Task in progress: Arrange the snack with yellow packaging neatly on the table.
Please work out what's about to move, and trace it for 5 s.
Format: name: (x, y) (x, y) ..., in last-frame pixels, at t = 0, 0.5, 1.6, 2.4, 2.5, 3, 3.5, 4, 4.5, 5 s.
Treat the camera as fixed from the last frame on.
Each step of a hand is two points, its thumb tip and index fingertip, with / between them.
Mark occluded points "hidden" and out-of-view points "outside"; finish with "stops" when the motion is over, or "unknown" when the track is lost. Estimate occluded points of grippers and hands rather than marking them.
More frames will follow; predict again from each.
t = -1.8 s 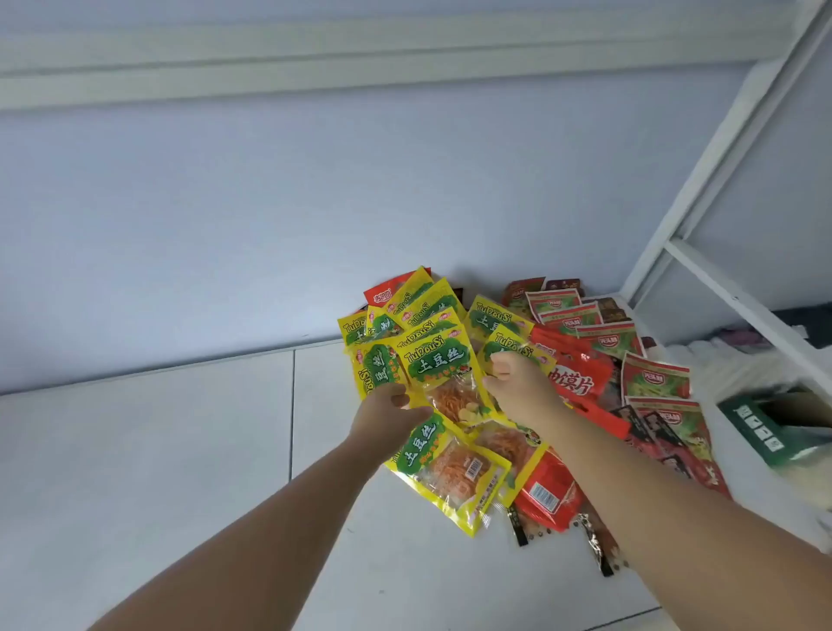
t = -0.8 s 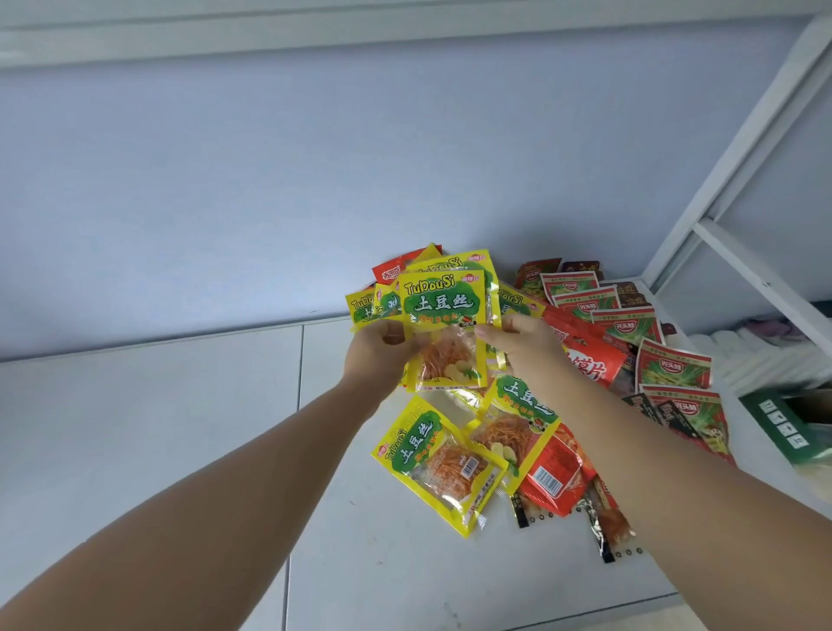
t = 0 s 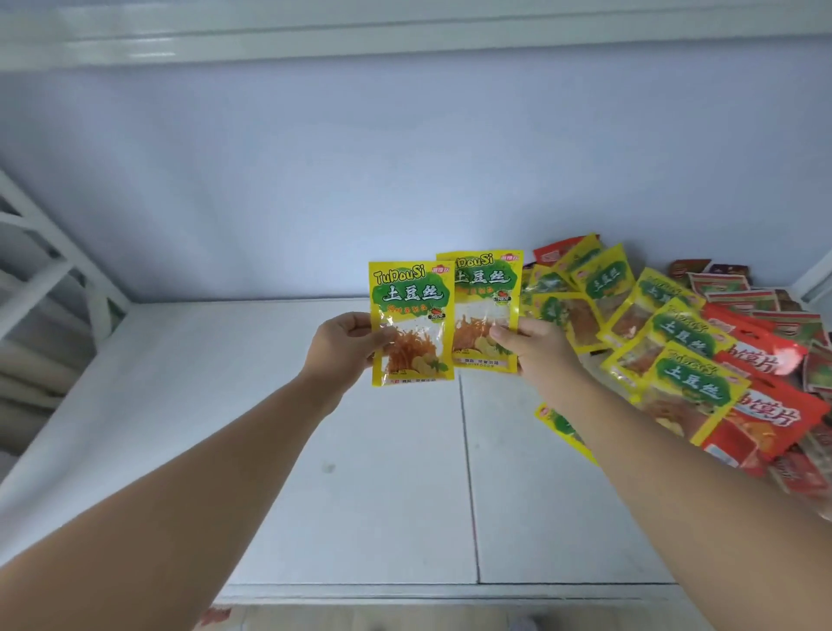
yellow potato snack packet: (412, 321) (308, 340) (167, 312) (164, 304) (158, 299) (168, 286) stops
yellow potato snack packet: (485, 311) (368, 331) (200, 318) (172, 320) (161, 320) (146, 322) stops
left hand: (393, 332)/(386, 330) (272, 351)/(272, 350) (123, 316)/(126, 315) (130, 305)/(129, 302) (125, 307)/(122, 301) (107, 316)/(122, 311) (106, 317)/(108, 309) (169, 313)/(174, 308) (280, 324)/(288, 319) (422, 372)/(425, 373)
right hand: (489, 327)/(490, 338) (368, 349)/(369, 352) (201, 333)/(200, 330) (174, 336)/(179, 333) (164, 335)/(166, 331) (152, 329)/(174, 322) (164, 325)/(187, 322) (226, 333)/(240, 331) (328, 351)/(341, 347) (485, 422)/(491, 417)

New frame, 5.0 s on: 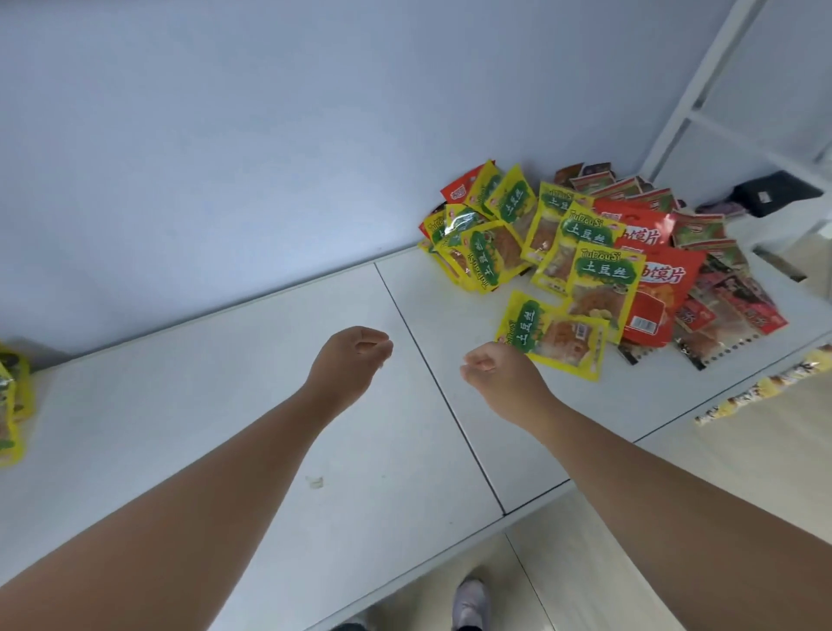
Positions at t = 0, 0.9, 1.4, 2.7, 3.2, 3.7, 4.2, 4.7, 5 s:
yellow potato snack packet: (494, 254) (494, 254) (478, 231) (421, 278) (326, 273) (163, 309) (33, 381) outside outside
yellow potato snack packet with barcode sticker: (553, 336) (553, 336) (541, 321) (521, 327) (434, 296) (282, 339) (160, 376) (9, 443) outside
left hand: (386, 344)/(389, 343) (510, 287)/(507, 295) (464, 247)/(461, 252) (424, 297)/(429, 288) (330, 295)/(331, 287) (169, 336)/(173, 325) (34, 410)/(37, 401) outside outside
right hand: (463, 368)/(464, 362) (566, 346)/(567, 311) (554, 323)/(556, 283) (529, 341)/(527, 318) (441, 313)/(442, 310) (300, 356)/(298, 353) (177, 397)/(175, 384) (39, 462)/(42, 451) outside

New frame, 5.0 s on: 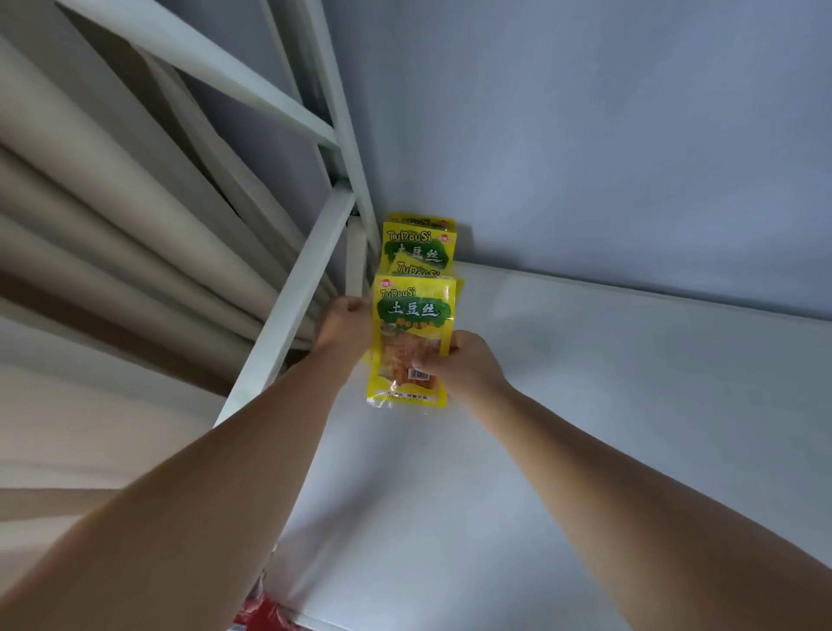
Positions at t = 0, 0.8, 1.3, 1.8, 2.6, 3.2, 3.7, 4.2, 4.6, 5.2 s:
left hand: (361, 300)/(371, 305) (343, 333)/(355, 339) (369, 316)/(378, 311) (527, 345)/(526, 335) outside outside outside outside outside outside
right hand: (411, 363)/(422, 359) (405, 360)/(439, 339) (449, 349)/(474, 333) (605, 396)/(612, 388) outside outside outside outside outside outside

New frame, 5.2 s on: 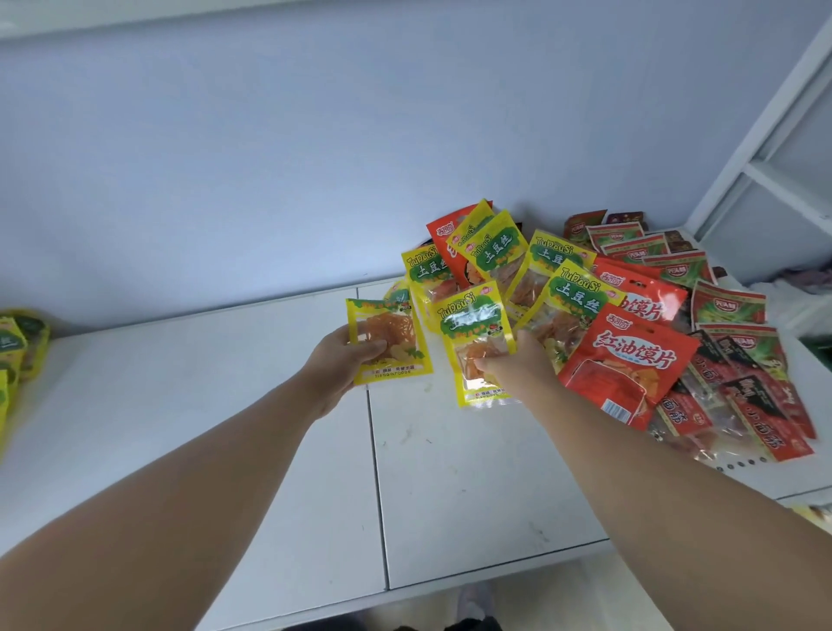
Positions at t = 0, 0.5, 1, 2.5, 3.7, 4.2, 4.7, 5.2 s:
yellow potato snack packet: (389, 337) (290, 335) (170, 343) outside outside outside outside outside
yellow potato snack packet: (477, 343) (372, 361) (253, 381) outside outside outside outside outside
left hand: (383, 348)/(387, 332) (264, 349)/(275, 347) (126, 358)/(139, 354) outside outside outside outside outside
right hand: (478, 360)/(495, 340) (363, 385)/(367, 379) (244, 404)/(245, 397) outside outside/(1, 472) outside outside (9, 483)/(36, 465)

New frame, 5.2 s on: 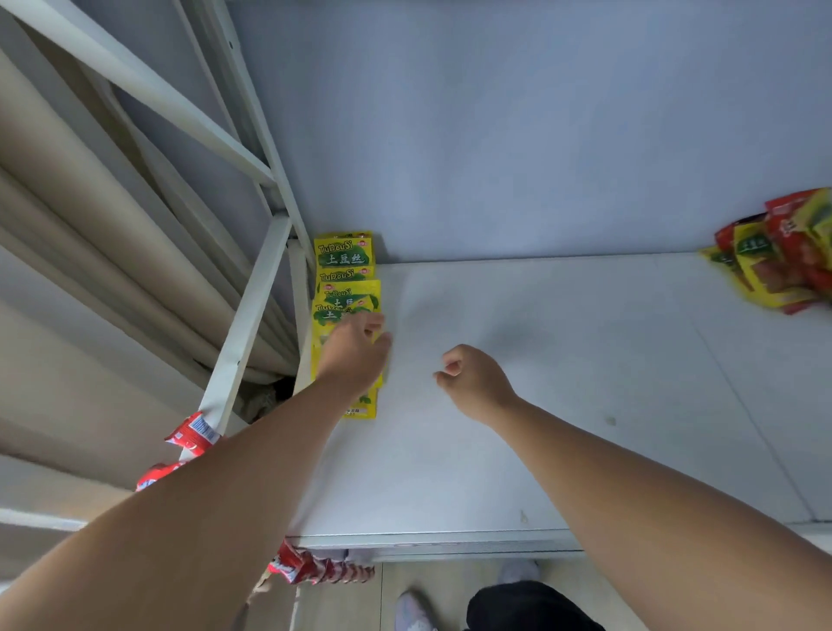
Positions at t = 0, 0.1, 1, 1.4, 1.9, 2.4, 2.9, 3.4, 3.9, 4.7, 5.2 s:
yellow potato snack packet: hidden hidden outside outside outside outside outside (816, 249) (737, 262) (620, 282) (523, 306)
yellow potato snack packet: hidden hidden outside outside outside outside outside outside (807, 274) (703, 285) (627, 304)
left hand: (386, 333)/(382, 319) (420, 340)/(414, 324) (765, 412)/(753, 388) (802, 367)/(787, 349) outside outside outside (823, 272)/(818, 266) (741, 284)/(735, 277) (625, 305)/(622, 296) (535, 327)/(537, 319)
right hand: (438, 371)/(444, 362) (462, 373)/(469, 362) outside outside outside outside outside outside (823, 281)/(820, 279) (717, 298)/(711, 293) (638, 322)/(632, 315)

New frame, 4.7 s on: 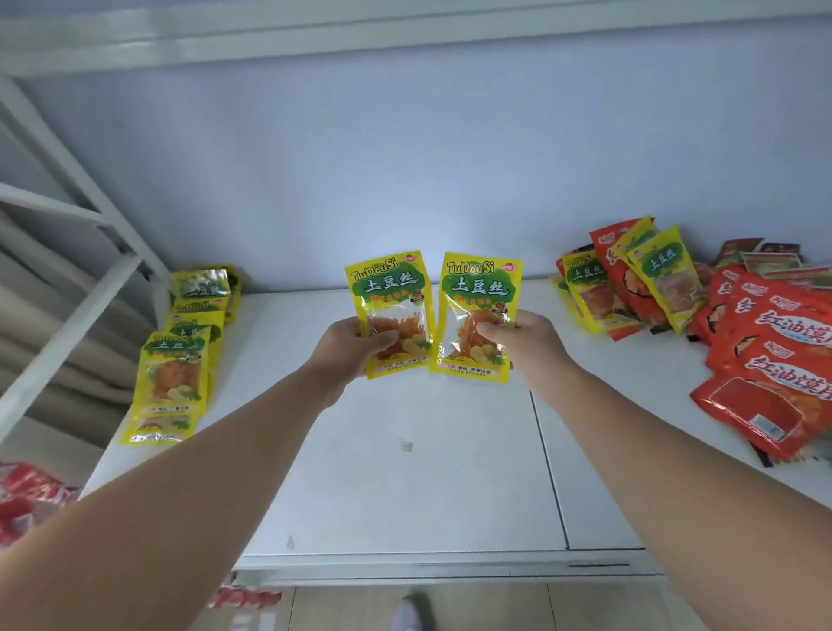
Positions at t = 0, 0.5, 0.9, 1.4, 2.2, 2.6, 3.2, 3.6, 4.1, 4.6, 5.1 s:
yellow potato snack packet: (393, 315) (284, 340) (182, 354) (141, 383) (162, 402) (153, 407) (169, 378) (230, 310) (266, 281) (270, 281) (268, 273)
yellow potato snack packet: (477, 316) (402, 335) (300, 345) (240, 364) (204, 414) (190, 446) (197, 439) (267, 379) (274, 331) (275, 323) (272, 318)
left hand: (395, 336)/(396, 328) (297, 359)/(300, 352) (194, 374)/(199, 366) (141, 400)/(141, 396) (153, 418)/(155, 414) (134, 435)/(145, 430) (151, 398)/(159, 395) (218, 317)/(215, 314) (250, 292)/(253, 291) (248, 300)/(248, 278) (233, 291)/(244, 284)
right hand: (477, 329)/(479, 323) (397, 353)/(399, 346) (288, 362)/(292, 355) (227, 379)/(233, 373) (194, 424)/(198, 419) (177, 454)/(185, 448) (188, 445)/(195, 440) (261, 386)/(264, 381) (269, 335)/(274, 332) (271, 323)/(277, 324) (265, 316)/(290, 309)

